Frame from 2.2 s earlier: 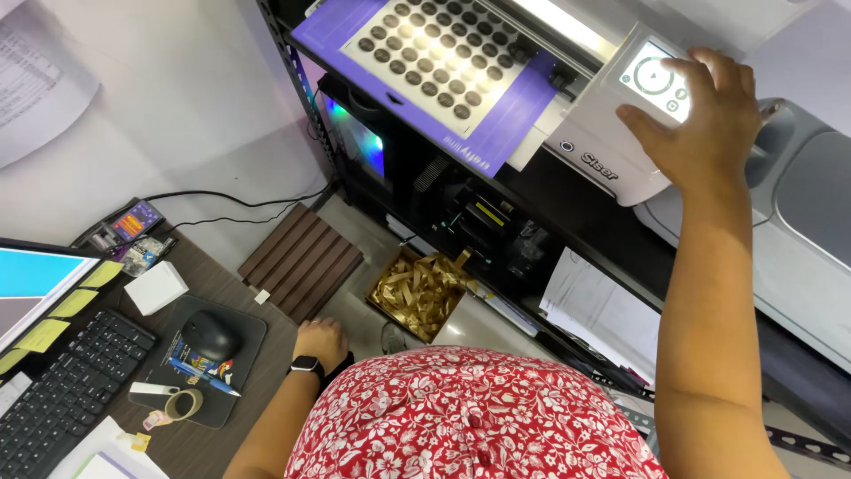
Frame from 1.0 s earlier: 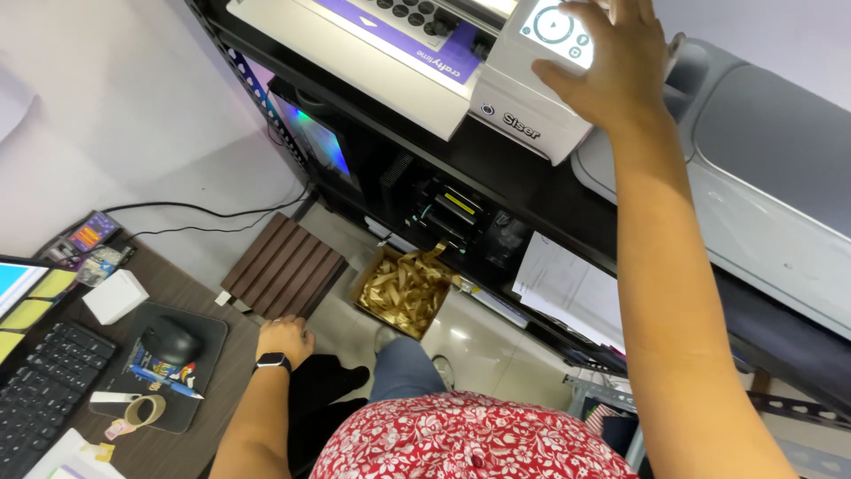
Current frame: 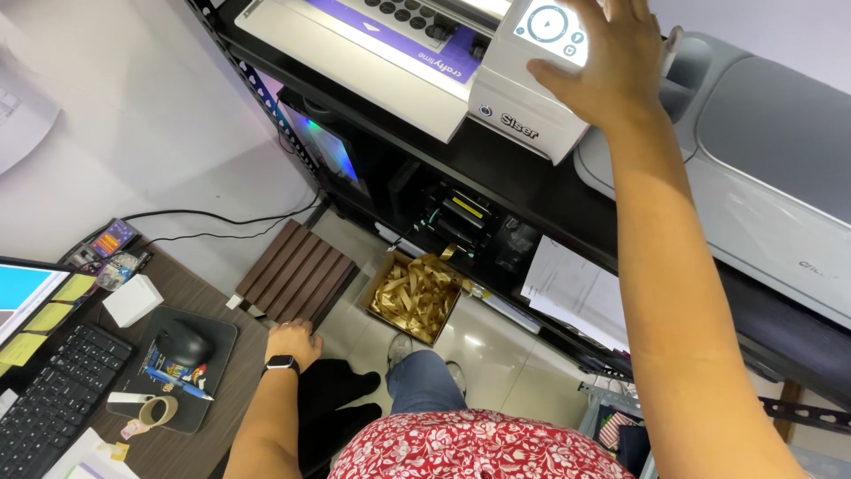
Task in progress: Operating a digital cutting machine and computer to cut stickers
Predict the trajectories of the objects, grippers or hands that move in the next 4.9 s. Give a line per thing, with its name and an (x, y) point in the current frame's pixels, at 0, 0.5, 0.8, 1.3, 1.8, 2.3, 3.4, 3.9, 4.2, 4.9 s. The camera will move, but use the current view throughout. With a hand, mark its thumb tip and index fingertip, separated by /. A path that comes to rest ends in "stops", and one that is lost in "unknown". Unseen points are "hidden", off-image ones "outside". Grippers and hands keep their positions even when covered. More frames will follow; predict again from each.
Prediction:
left hand: (317, 335)/(308, 333) (318, 334)/(308, 332) (318, 334)/(307, 333) (318, 334)/(308, 331) (318, 334)/(308, 333) (317, 333)/(307, 333) (318, 334)/(307, 333) (335, 338)/(318, 336) (339, 444)/(331, 439) outside
right hand: (537, 63)/(561, 2) (535, 67)/(558, 8) (533, 62)/(556, 6) (535, 64)/(556, 6) (535, 64)/(557, 1) (534, 63)/(569, 39) (533, 63)/(565, 21) (547, 54)/outside (441, 135)/(455, 120) (164, 363)/(150, 344)

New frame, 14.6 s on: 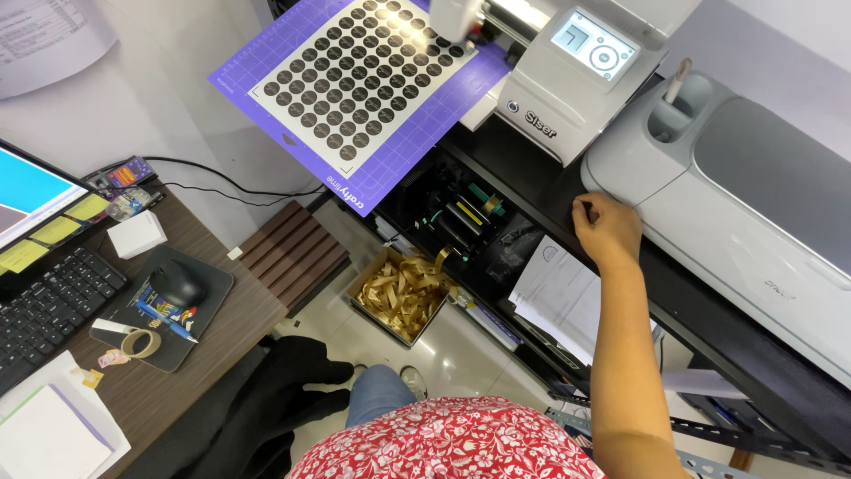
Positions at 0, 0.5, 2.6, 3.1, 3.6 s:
gold ribbon: (403, 293) (403, 293) (409, 284) (409, 289) (374, 289)
right hand: (575, 205)/(578, 205) (574, 205)/(579, 205) (425, 280)/(438, 251) (433, 270)/(438, 267) (372, 284)/(375, 279)

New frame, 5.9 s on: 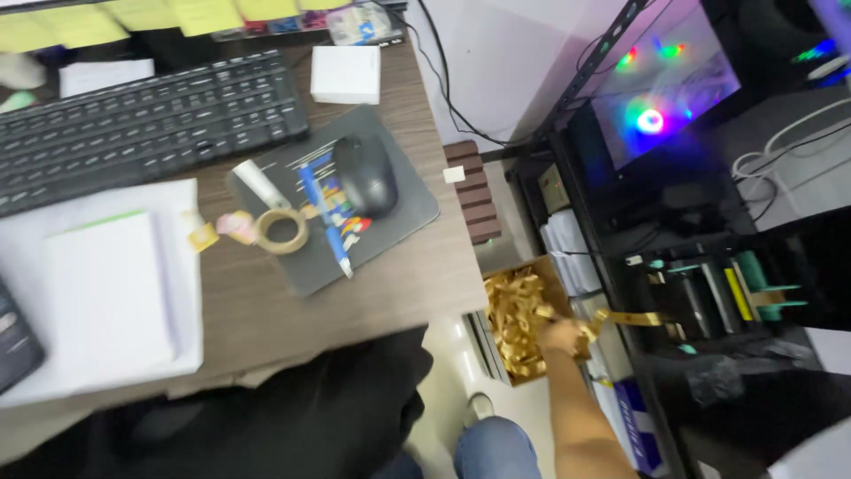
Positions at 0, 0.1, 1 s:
gold ribbon: (535, 323) (534, 330) outside
right hand: (559, 322)/(562, 325) (535, 325)/(544, 327) outside

